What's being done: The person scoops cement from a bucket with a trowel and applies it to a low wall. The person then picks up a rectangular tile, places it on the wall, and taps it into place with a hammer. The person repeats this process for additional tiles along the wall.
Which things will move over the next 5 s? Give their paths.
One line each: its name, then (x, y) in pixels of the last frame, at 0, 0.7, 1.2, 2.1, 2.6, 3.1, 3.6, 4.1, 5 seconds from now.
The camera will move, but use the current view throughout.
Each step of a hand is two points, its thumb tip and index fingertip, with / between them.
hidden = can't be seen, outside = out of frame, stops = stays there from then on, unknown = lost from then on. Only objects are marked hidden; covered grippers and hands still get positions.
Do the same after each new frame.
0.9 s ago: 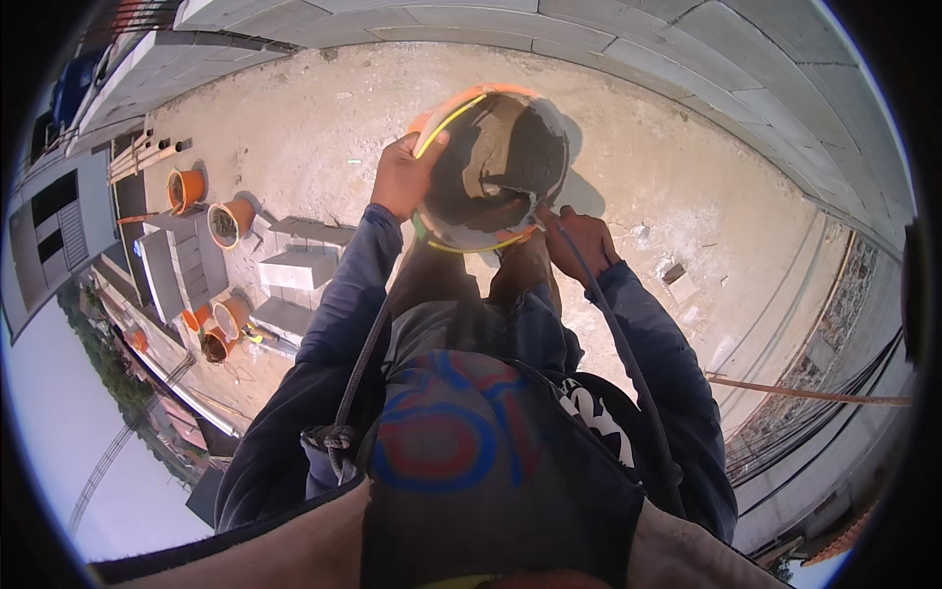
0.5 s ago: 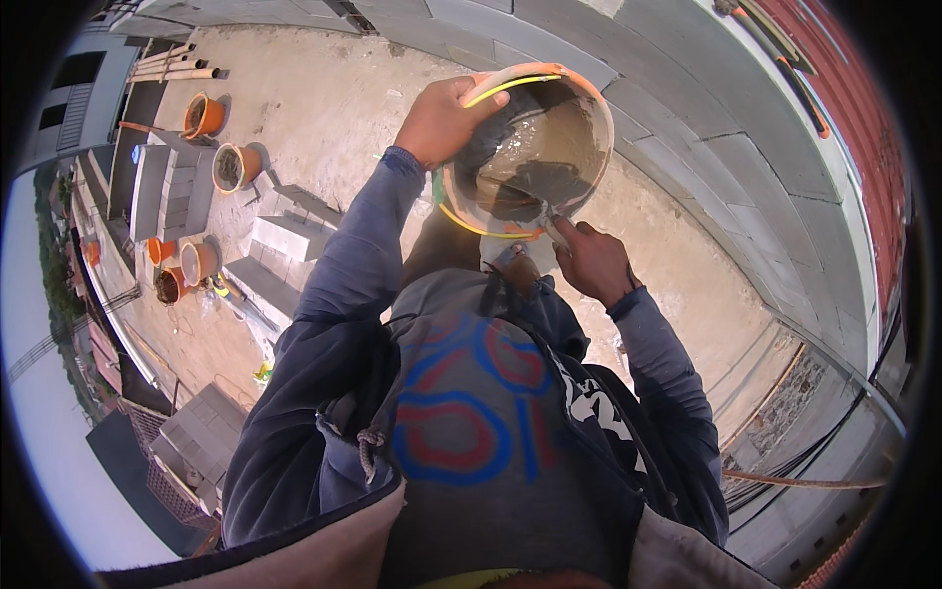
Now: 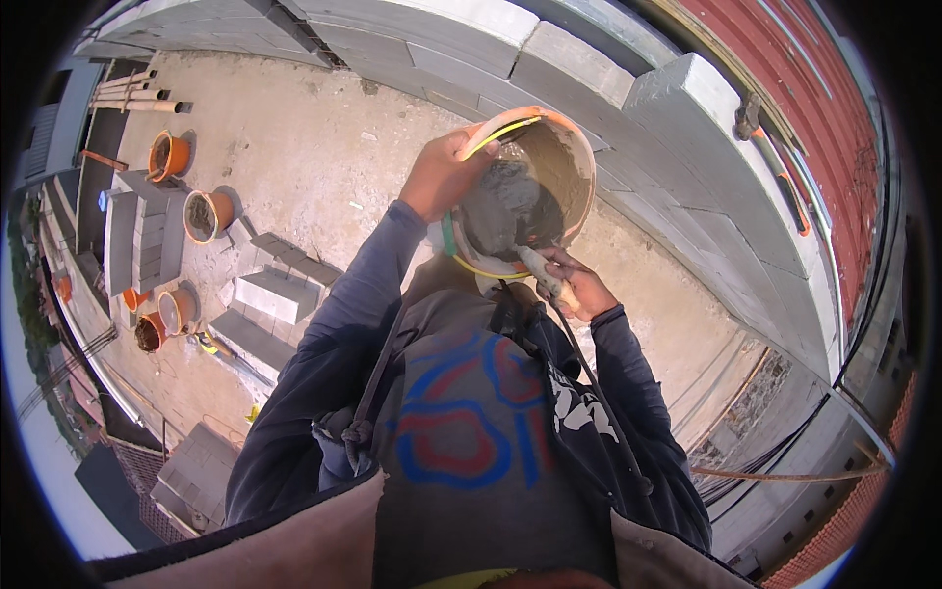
orange mortar bucket with yellow handle: (518, 193) (431, 166) (424, 217) (558, 152) (449, 115) (335, 143) (334, 173) (399, 152) (439, 134)
wooden-handled trowel: (523, 247) (604, 81) (565, 67) (544, 195) (570, 98) (501, 13) (479, 26) (473, 127) (451, 190)
left hand: (494, 148)/(492, 136) (371, 158)/(372, 187) (352, 219)/(358, 246) (530, 102)/(504, 126) (390, 104)/(387, 131) (293, 145)/(298, 170) (284, 183)/(291, 210) (334, 141)/(327, 175) (401, 99)/(393, 104)
right hand: (551, 264)/(534, 252) (609, 125)/(613, 101) (575, 106)/(578, 80) (559, 212)/(545, 195) (605, 133)/(590, 125) (528, 41)/(529, 22) (497, 70)/(493, 40) (499, 169)/(497, 136) (493, 190)/(464, 189)

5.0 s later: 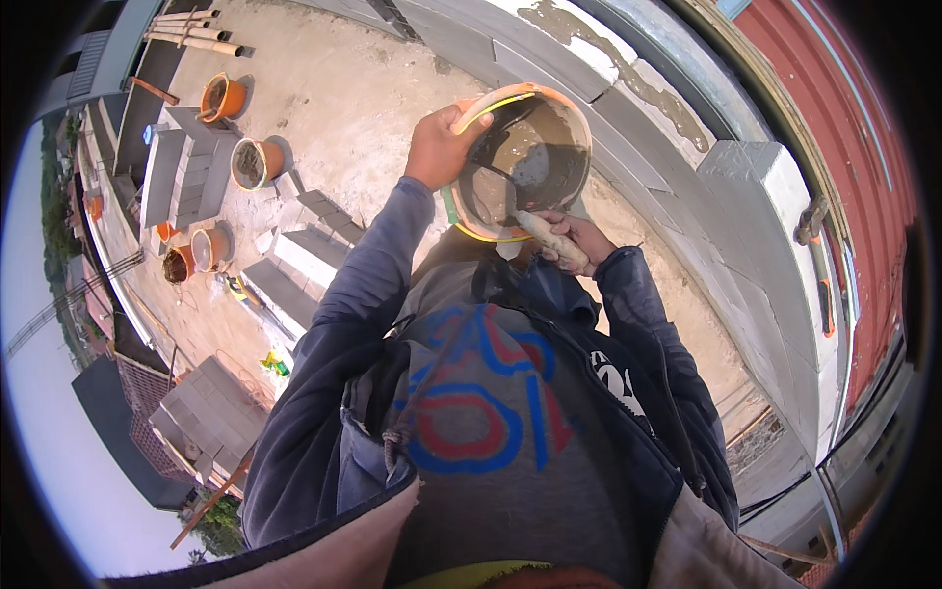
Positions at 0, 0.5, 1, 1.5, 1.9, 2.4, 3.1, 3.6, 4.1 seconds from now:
orange mortar bucket with yellow handle: (518, 163) (389, 112) (354, 146) (398, 145) (505, 145) (616, 217) (593, 184) (510, 150) (462, 135)
wooden-handled trowel: (517, 215) (558, 53) (567, 46) (631, 146) (628, 223) (602, 241) (579, 235) (688, 208) (758, 288)
left hand: (487, 120)/(476, 119) (340, 107)/(335, 135) (307, 143)/(308, 166) (346, 126)/(330, 153) (454, 104)/(428, 130) (603, 156)/(562, 173) (564, 130)/(537, 146) (475, 114)/(465, 117) (427, 108)/(422, 125)
right hand: (557, 227)/(529, 215) (585, 99)/(575, 74) (580, 93)/(574, 61) (622, 186)/(632, 161) (625, 260)/(638, 232) (606, 278)/(615, 257) (603, 270)/(587, 248) (693, 238)/(678, 211) (732, 341)/(740, 309)

